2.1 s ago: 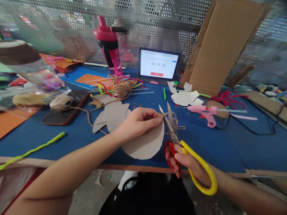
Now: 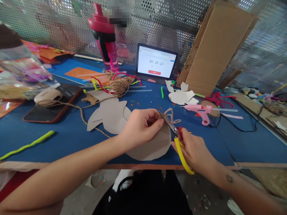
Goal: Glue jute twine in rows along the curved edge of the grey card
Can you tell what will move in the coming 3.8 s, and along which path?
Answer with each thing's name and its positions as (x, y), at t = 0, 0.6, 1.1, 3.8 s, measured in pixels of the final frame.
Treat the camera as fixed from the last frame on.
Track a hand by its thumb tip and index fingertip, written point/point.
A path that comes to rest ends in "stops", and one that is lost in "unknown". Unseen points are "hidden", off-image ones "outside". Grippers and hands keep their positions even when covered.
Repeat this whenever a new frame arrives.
scissors with yellow and red handles: (176, 135) (176, 137) (175, 137) (242, 140)
grey crescent card with twine rows: (152, 146) (154, 146) (152, 147) (157, 129)
loose length of jute twine: (170, 116) (168, 112) (167, 113) (178, 119)
left hand: (164, 121)/(159, 128) (167, 121)/(159, 129) (166, 121)/(156, 128) (158, 109)/(152, 110)
right hand: (173, 141)/(179, 142) (172, 144)/(175, 143) (168, 145)/(171, 145) (214, 148)/(213, 146)

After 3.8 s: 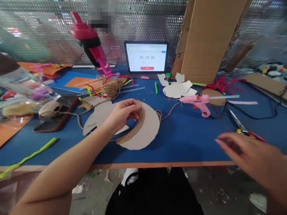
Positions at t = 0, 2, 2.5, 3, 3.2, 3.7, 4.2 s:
grey crescent card with twine rows: (144, 128) (119, 121) (114, 121) (138, 126) (169, 140) (172, 138) (173, 138)
loose length of jute twine: (167, 115) hidden hidden (176, 114) (170, 99) (156, 116) (144, 111)
left hand: (143, 107)/(139, 109) (125, 104)/(124, 105) (120, 104)/(121, 105) (136, 107)/(133, 108) (166, 118)/(163, 120) (154, 146)/(152, 149) (147, 100)/(145, 106)

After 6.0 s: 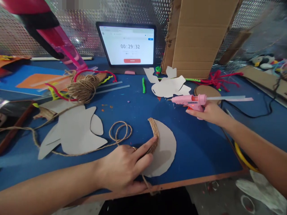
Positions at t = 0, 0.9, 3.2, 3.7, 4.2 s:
pink hot glue gun: hidden (187, 110) (180, 113) (183, 117) (180, 114)
left hand: (148, 180)/(148, 160) (143, 175)/(157, 150) (146, 174)/(157, 151) stops

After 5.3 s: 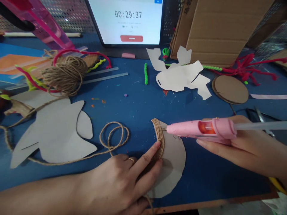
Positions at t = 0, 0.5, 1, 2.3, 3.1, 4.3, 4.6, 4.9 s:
pink hot glue gun: (206, 129) (209, 127) (219, 119) hidden (203, 101) stops
loose length of jute twine: (114, 137) (114, 137) (114, 137) (114, 137) (138, 153) (132, 160) stops
left hand: (145, 193)/(162, 162) (143, 193)/(161, 164) (145, 193)/(162, 162) (149, 198)/(163, 163) (146, 166)/(141, 160) (173, 203)/(176, 189) (173, 202)/(176, 189) (173, 206)/(177, 191)
right hand: (200, 140)/(218, 146) (203, 140)/(208, 138) (208, 134)/(205, 131) unknown

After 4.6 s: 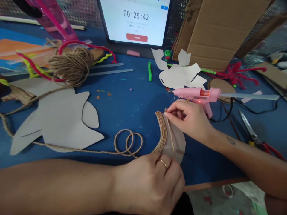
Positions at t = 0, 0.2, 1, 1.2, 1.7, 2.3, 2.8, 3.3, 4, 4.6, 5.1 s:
left hand: (177, 180)/(178, 171) (176, 183)/(178, 173) (176, 186)/(177, 177) (175, 187)/(178, 179) (176, 186)/(178, 180) (173, 184)/(174, 180) (171, 190)/(178, 181) (170, 190)/(178, 182) (171, 190)/(175, 183) (171, 193)/(173, 185) (171, 192)/(171, 185)

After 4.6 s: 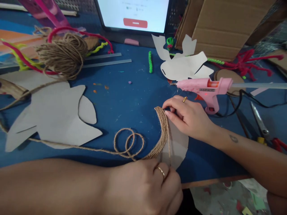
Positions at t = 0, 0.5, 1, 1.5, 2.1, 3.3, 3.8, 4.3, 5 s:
loose length of jute twine: (134, 150) (134, 151) (134, 152) (138, 165) (137, 160) (137, 161) stops
left hand: (174, 191)/(175, 182) (174, 190)/(173, 182) (174, 190)/(176, 180) (160, 134)/(159, 128) (154, 123)/(156, 118) (156, 124)/(162, 120) (156, 124)/(161, 120) (155, 123)/(161, 114) (154, 124)/(162, 107)
right hand: (168, 112)/(164, 111) (168, 113)/(164, 110) (168, 115)/(164, 110) (165, 117)/(165, 110) (165, 117)/(165, 110) (169, 124)/(163, 120) (170, 124)/(165, 123) (170, 125)/(167, 125) (170, 123)/(164, 119)

